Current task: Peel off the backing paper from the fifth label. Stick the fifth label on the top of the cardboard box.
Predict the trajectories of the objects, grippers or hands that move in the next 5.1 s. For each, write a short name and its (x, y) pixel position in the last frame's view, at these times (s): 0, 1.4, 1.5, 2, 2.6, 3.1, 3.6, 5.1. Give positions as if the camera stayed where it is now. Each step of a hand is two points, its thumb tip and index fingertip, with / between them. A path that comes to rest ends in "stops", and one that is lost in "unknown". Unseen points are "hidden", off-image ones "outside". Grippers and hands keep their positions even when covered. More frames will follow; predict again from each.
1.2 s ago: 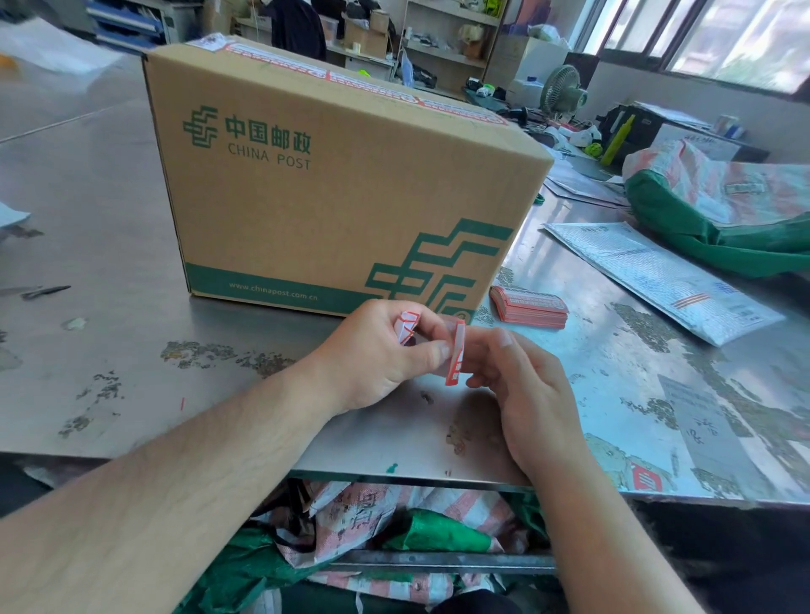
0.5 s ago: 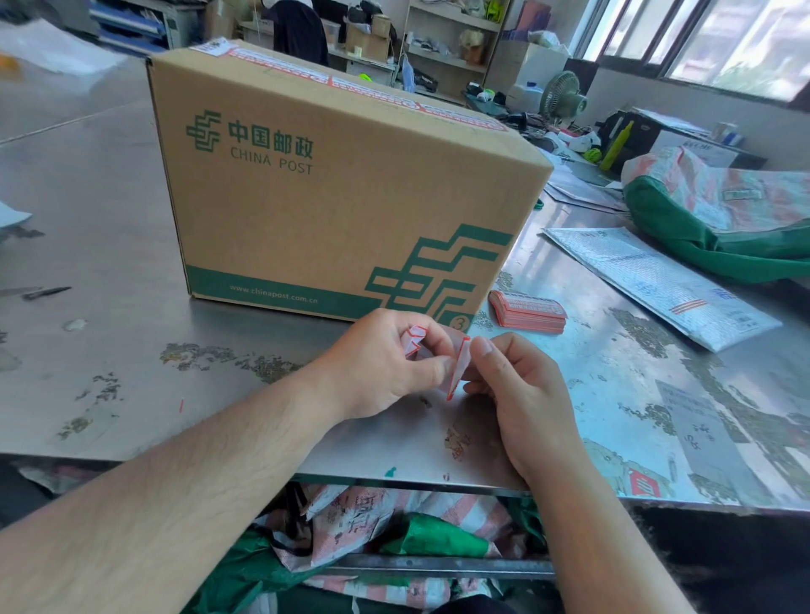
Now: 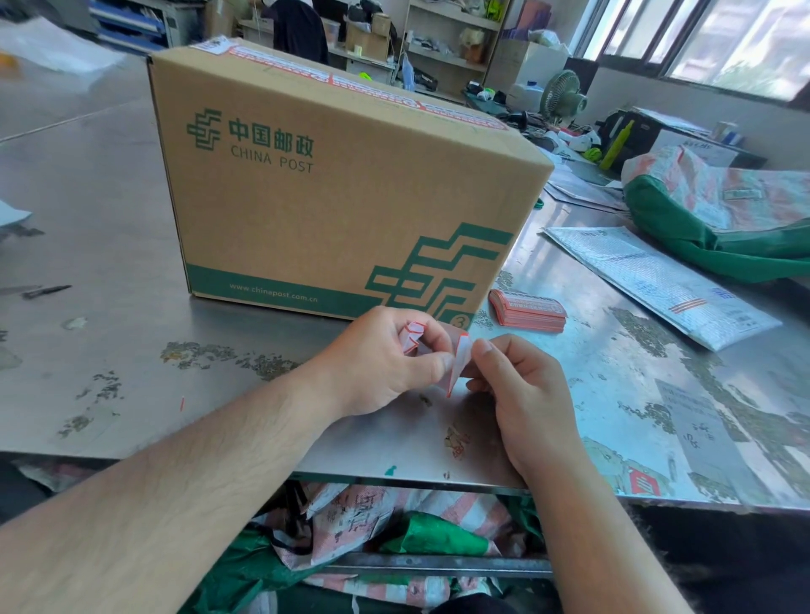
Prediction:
red and white sticker label: (461, 362) (499, 339) (508, 339) (516, 339) (481, 343) (475, 347) (473, 350) (510, 293)
crumpled wad of backing papers: (411, 335) (379, 296) (375, 295) (390, 303) (392, 306) (390, 308) (389, 310) (435, 243)
red-edged white backing sheet: (454, 358) (421, 321) (418, 322) (402, 344) hidden hidden hidden hidden
left hand: (452, 358)/(446, 363) (387, 318)/(396, 300) (384, 321)/(398, 292) (424, 304)/(426, 288) (443, 296)/(448, 300) (445, 328)/(430, 321) (464, 331)/(440, 320) (508, 265)/(481, 280)
right hand: (475, 341)/(461, 368) (540, 338)/(539, 343) (548, 337)/(546, 348) (543, 334)/(540, 347) (528, 335)/(493, 335) (550, 334)/(494, 336) (469, 361)/(456, 375) (549, 280)/(527, 304)

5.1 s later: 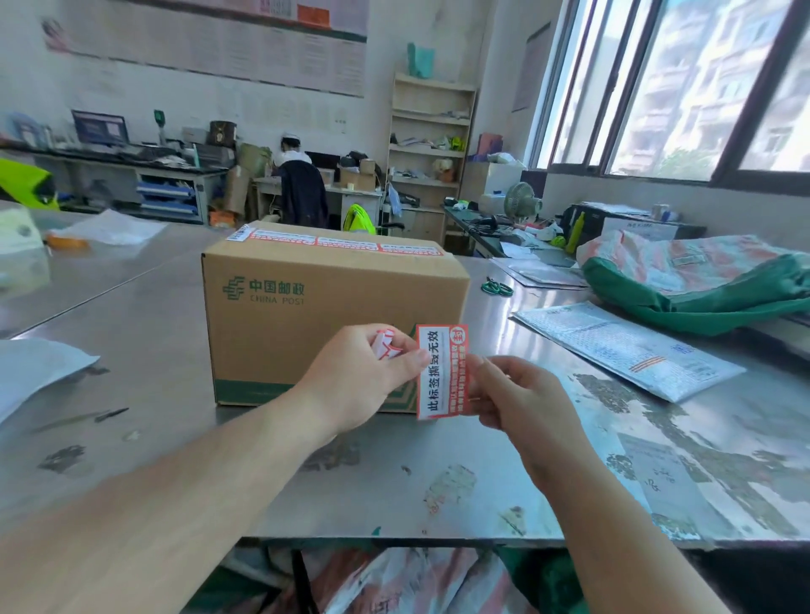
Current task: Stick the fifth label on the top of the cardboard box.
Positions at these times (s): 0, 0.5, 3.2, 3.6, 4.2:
red and white sticker label: (442, 371) (463, 305) (452, 256) stops
crumpled wad of backing papers: (383, 343) (398, 274) hidden (428, 223) (432, 234)
left hand: (433, 351)/(419, 364) (450, 291)/(442, 296) unknown
right hand: (469, 358)/(459, 377) (482, 290)/(470, 310) (456, 256)/(451, 262) (453, 257)/(452, 265) (442, 269)/(430, 277)

